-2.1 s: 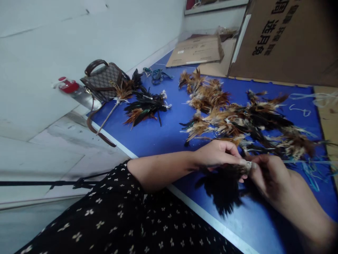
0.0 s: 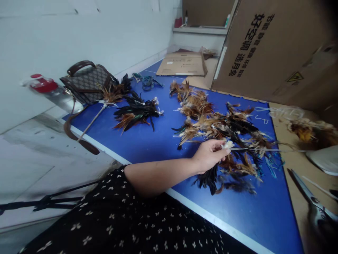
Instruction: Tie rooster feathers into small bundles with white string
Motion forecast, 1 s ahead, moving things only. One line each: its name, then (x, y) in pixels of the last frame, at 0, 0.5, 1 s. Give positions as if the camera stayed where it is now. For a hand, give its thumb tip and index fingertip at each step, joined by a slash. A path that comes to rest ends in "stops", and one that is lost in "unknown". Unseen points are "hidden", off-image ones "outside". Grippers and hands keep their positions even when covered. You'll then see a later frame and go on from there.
left hand: (236, 152)/(228, 147) (237, 139)/(222, 149) (239, 142)/(224, 151)

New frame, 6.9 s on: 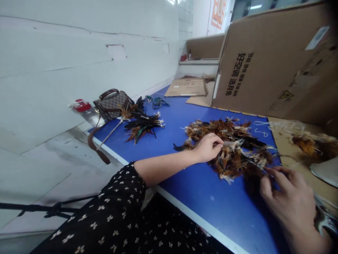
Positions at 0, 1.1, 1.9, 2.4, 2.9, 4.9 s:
brown feather bundle: (226, 155) (209, 150) (207, 157) (211, 164) (210, 161) (201, 148)
pale binding strip: hidden (206, 136) (215, 141) (221, 150) (220, 146) hidden
pile of brown and black feathers: (232, 147) (225, 144) stops
left hand: (221, 146)/(222, 147) (215, 139)/(213, 145) (218, 150)/(217, 151) (224, 159)/(220, 160) (222, 151)/(222, 158) (208, 147)/(210, 139)
right hand: (263, 175)/(263, 171) (224, 167)/(224, 160) (221, 174)/(218, 170) (225, 169)/(223, 168) unknown

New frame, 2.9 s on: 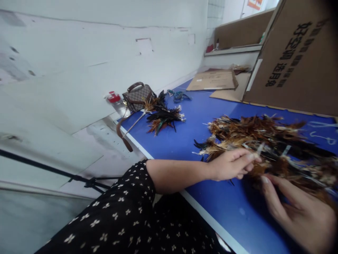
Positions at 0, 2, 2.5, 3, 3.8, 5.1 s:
brown feather bundle: (243, 167) (229, 149) (251, 181) (243, 165) (252, 188) (246, 178)
pale binding strip: (260, 150) hidden (258, 153) (243, 140) (274, 185) (270, 169)
left hand: (263, 156)/(260, 164) (238, 149)/(241, 139) (266, 166)/(264, 168) (254, 149)/(247, 154) (273, 194)/(267, 196) (258, 175)/(254, 184)

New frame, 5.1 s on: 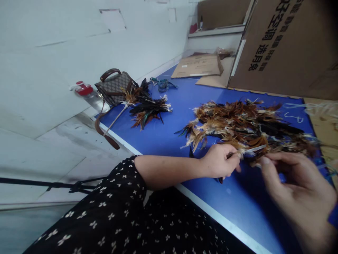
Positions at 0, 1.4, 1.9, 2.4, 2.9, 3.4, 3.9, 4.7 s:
brown feather bundle: (231, 161) (237, 165) (240, 167) (239, 164) (236, 154) (235, 155) (238, 160) (241, 163)
pale binding strip: (252, 150) (243, 162) (248, 165) (245, 162) (245, 156) (249, 158) (246, 160) (251, 162)
left hand: (242, 157)/(238, 165) (241, 169)/(233, 172) (243, 170)/(241, 173) (234, 166)/(239, 166) (238, 158)/(236, 160) (238, 158)/(235, 159) (239, 163)/(237, 159) (251, 167)/(243, 168)
right hand: (260, 159)/(264, 155) (243, 166)/(246, 165) (247, 168)/(252, 170) (245, 164)/(250, 165) (247, 163)/(245, 162) (250, 162)/(253, 158) (243, 160)/(245, 161) (249, 162)/(254, 164)

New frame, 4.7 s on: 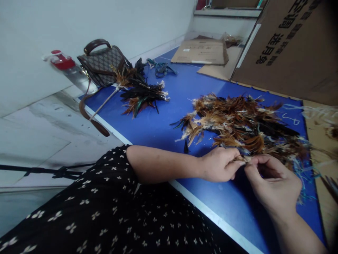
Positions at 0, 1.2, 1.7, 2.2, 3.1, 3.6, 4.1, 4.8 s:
brown feather bundle: (237, 161) (234, 167) (230, 152) (235, 158) (223, 168) (225, 149) (213, 128) (224, 145)
pale binding strip: (247, 161) (250, 165) (266, 169) hidden hidden hidden hidden hidden
left hand: (246, 167)/(238, 167) (260, 177)/(240, 176) (247, 155)/(237, 158) (252, 174)/(234, 170) (252, 172)/(237, 173) (233, 139)/(232, 144) (223, 116)/(220, 127) (230, 137)/(229, 144)
right hand: (245, 161)/(249, 164) (251, 164)/(247, 161) (267, 166)/(264, 162) (246, 165)/(245, 160) (248, 163)/(242, 161) (290, 183)/(286, 180) (257, 168)/(258, 164) (234, 148)/(233, 153)

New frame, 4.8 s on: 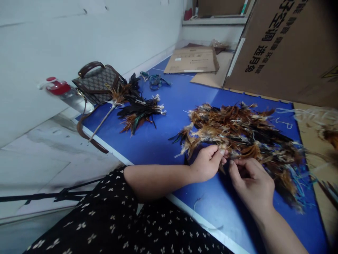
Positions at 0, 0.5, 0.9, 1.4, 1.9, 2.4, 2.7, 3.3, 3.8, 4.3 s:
brown feather bundle: (222, 157) (225, 158) (214, 147) (211, 146) (216, 149) (225, 168) (227, 168) (223, 158) (226, 162) (227, 159)
short scrap of string: (201, 217) (201, 217) (201, 217) (214, 201) hidden hidden hidden hidden hidden hidden
left hand: (226, 149)/(227, 157) (232, 158)/(231, 166) (219, 136)/(217, 143) (220, 136)/(215, 144) (226, 143)/(220, 151) (239, 160)/(231, 167) (241, 163)/(235, 171) (234, 155)/(232, 163) (233, 164)/(226, 169) (234, 161)/(228, 168)
right hand: (232, 162)/(231, 165) (228, 163)/(227, 168) (221, 175)/(216, 175) (229, 194)/(229, 203) unknown

